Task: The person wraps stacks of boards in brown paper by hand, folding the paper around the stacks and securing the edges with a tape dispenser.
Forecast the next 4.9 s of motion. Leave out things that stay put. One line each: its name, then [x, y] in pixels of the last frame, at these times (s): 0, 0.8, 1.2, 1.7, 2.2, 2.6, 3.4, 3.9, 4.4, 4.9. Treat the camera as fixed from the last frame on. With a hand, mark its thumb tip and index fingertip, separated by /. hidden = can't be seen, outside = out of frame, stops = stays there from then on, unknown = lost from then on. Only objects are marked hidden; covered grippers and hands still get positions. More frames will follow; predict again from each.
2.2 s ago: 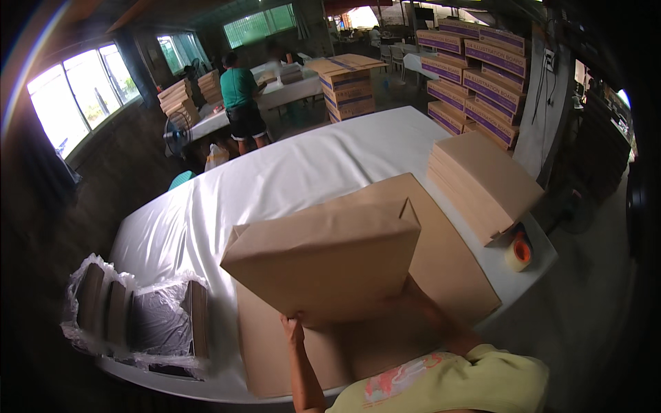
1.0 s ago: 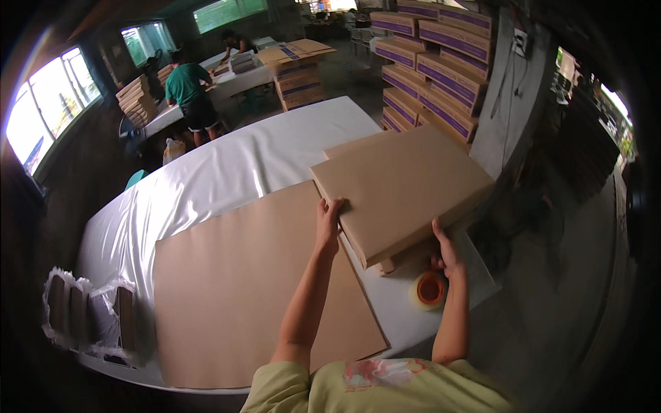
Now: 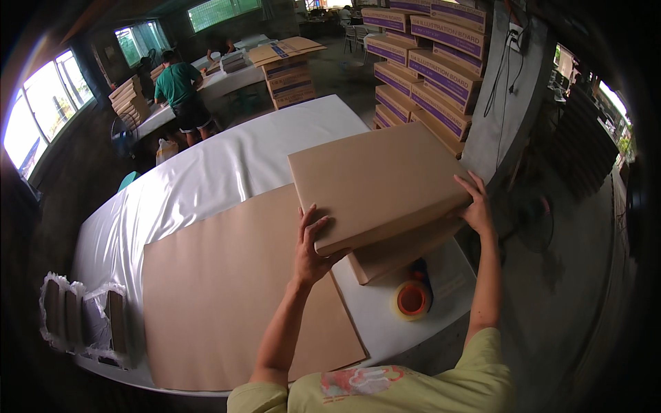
brown paper-wrapped package: [380, 190] [367, 182] stops
stack of black boards in plastic: [104, 323] [104, 323] [104, 323] [104, 323] [106, 326] [105, 338] [125, 343] [125, 348] [135, 304] [194, 306]
left hand: [348, 249]/[326, 216] [268, 369]/[262, 358] outside [142, 385]/[138, 380] [126, 368]/[134, 364] [118, 366]/[132, 362] [140, 372]/[149, 367] [132, 373]/[143, 371] [160, 351]/[156, 336] [191, 356]/[186, 338]
right hand: [447, 215]/[458, 175] [357, 264]/[364, 246] [187, 384]/[177, 371] [151, 343]/[157, 323] [121, 325]/[128, 327] [128, 340]/[136, 342] [120, 300]/[143, 296] [118, 333]/[137, 325] [147, 325]/[162, 283] [243, 337]/[270, 308]

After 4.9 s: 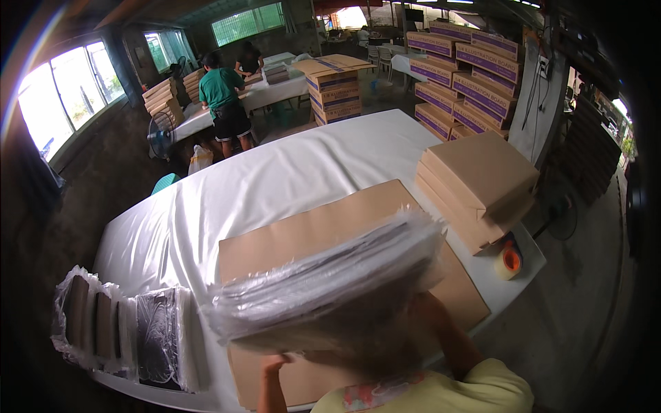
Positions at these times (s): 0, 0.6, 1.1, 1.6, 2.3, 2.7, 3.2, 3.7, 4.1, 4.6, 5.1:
stack of black boards in plastic: [330, 294] [348, 323] [334, 306] [345, 322] [335, 309] [332, 300] [325, 296] [322, 297] [327, 306] [315, 300] [330, 315]
left hand: [307, 359]/[296, 338] [310, 349]/[292, 329] [308, 343]/[287, 322] [307, 337]/[281, 315] [213, 333]/[209, 285] [294, 344]/[263, 317] [290, 344]/[272, 312] [293, 340]/[275, 313] [310, 341]/[292, 319] [246, 312]/[230, 283] [301, 339]/[282, 320]
right hand: [401, 312]/[410, 284] [389, 301]/[402, 276] [387, 300]/[403, 276] [388, 299]/[405, 274] [383, 291]/[401, 261] [374, 314]/[394, 276] [447, 285]/[454, 193] [425, 224]/[425, 209] [426, 236]/[432, 217] [415, 238]/[418, 219] [394, 289]/[406, 265]

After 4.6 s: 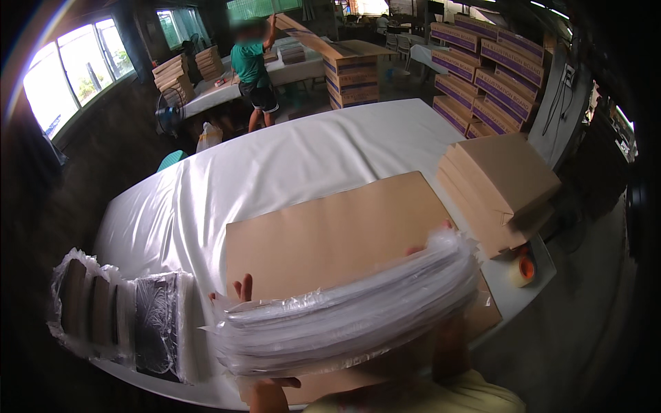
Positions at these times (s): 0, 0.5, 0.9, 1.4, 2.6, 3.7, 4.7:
stack of black boards in plastic: [349, 315] [347, 316] [346, 305] [341, 283] [343, 289] [357, 281] [397, 269]
brown wrapping paper sheet: [336, 248] [336, 248] [336, 248] [336, 248] [253, 339] [312, 350] [353, 290]
left hand: [257, 316]/[237, 280] [309, 338]/[289, 316] [322, 345]/[304, 323] [324, 292]/[319, 296] [236, 331]/[229, 327] [309, 307]/[299, 280] [390, 300]/[387, 278]
right hand: [456, 243]/[449, 218] [416, 291]/[427, 264] [404, 308]/[413, 284] [373, 264]/[383, 263] [373, 257]/[374, 262] [378, 257]/[382, 262] [380, 255]/[386, 263]

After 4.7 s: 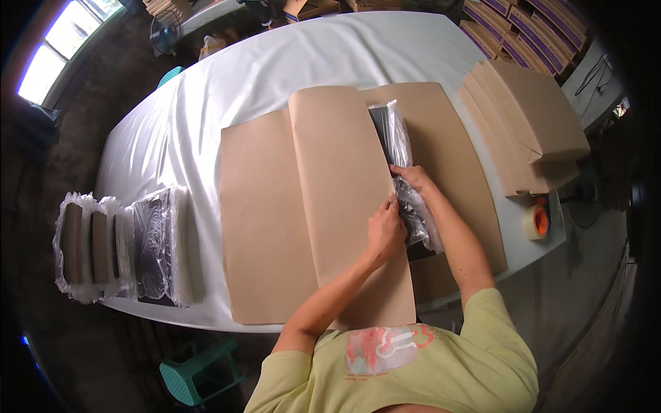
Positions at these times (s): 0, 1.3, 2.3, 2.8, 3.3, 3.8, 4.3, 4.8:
brown wrapping paper sheet: [349, 201] [350, 200] [352, 202] [356, 201] [360, 199] [362, 198] [352, 195] [348, 197]
left hand: [394, 219]/[392, 193] [295, 151]/[291, 158] [348, 212]/[327, 190] unknown
right hand: [387, 166]/[394, 176] [386, 176]/[394, 181] [382, 173]/[388, 177] [449, 157]/[456, 151] [487, 197]/[498, 193] [501, 192]/[505, 185] [363, 229]/[373, 233] [361, 232]/[370, 234]

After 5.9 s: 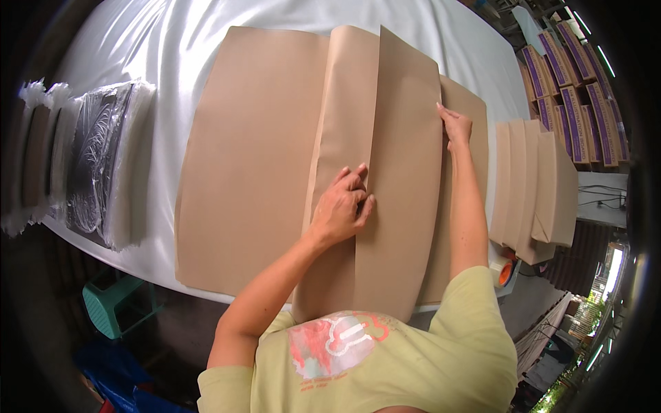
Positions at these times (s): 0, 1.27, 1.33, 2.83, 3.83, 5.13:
brown wrapping paper sheet: [377, 176] [383, 199] [387, 197] [376, 166] [394, 148] [373, 146]
orange and blue tape dispenser: [503, 272] [503, 272] [502, 271] [430, 92] [408, 55] [370, 173]
left hand: [372, 197]/[363, 202] [342, 186]/[359, 152] [342, 190]/[361, 153] [342, 203]/[363, 171] outside [371, 136]/[381, 117]
right hand: [437, 104]/[439, 109] [502, 273]/[517, 277] [501, 269]/[517, 272] [393, 99]/[443, 115] [378, 86]/[424, 60] [363, 160]/[372, 145]

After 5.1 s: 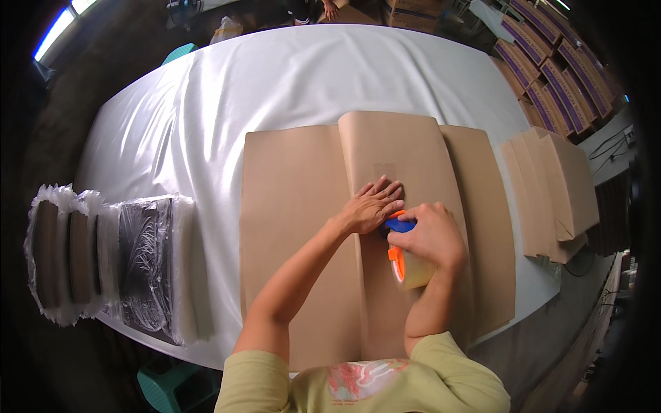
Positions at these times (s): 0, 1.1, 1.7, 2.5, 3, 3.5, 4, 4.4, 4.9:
brown wrapping paper sheet: [403, 222] hidden [397, 242] [429, 269] [424, 281] [415, 260] [420, 260] [413, 262] [414, 258]
orange and blue tape dispenser: [407, 253] [436, 330] [466, 353] [513, 277] stops
right hand: [399, 241]/[403, 223] [427, 314]/[428, 312] [492, 342]/[474, 335] [514, 294]/[520, 288] [351, 363]/[365, 343] [403, 329]/[409, 317] [473, 307]/[484, 287] [449, 297]/[470, 273] [474, 279]/[474, 257]

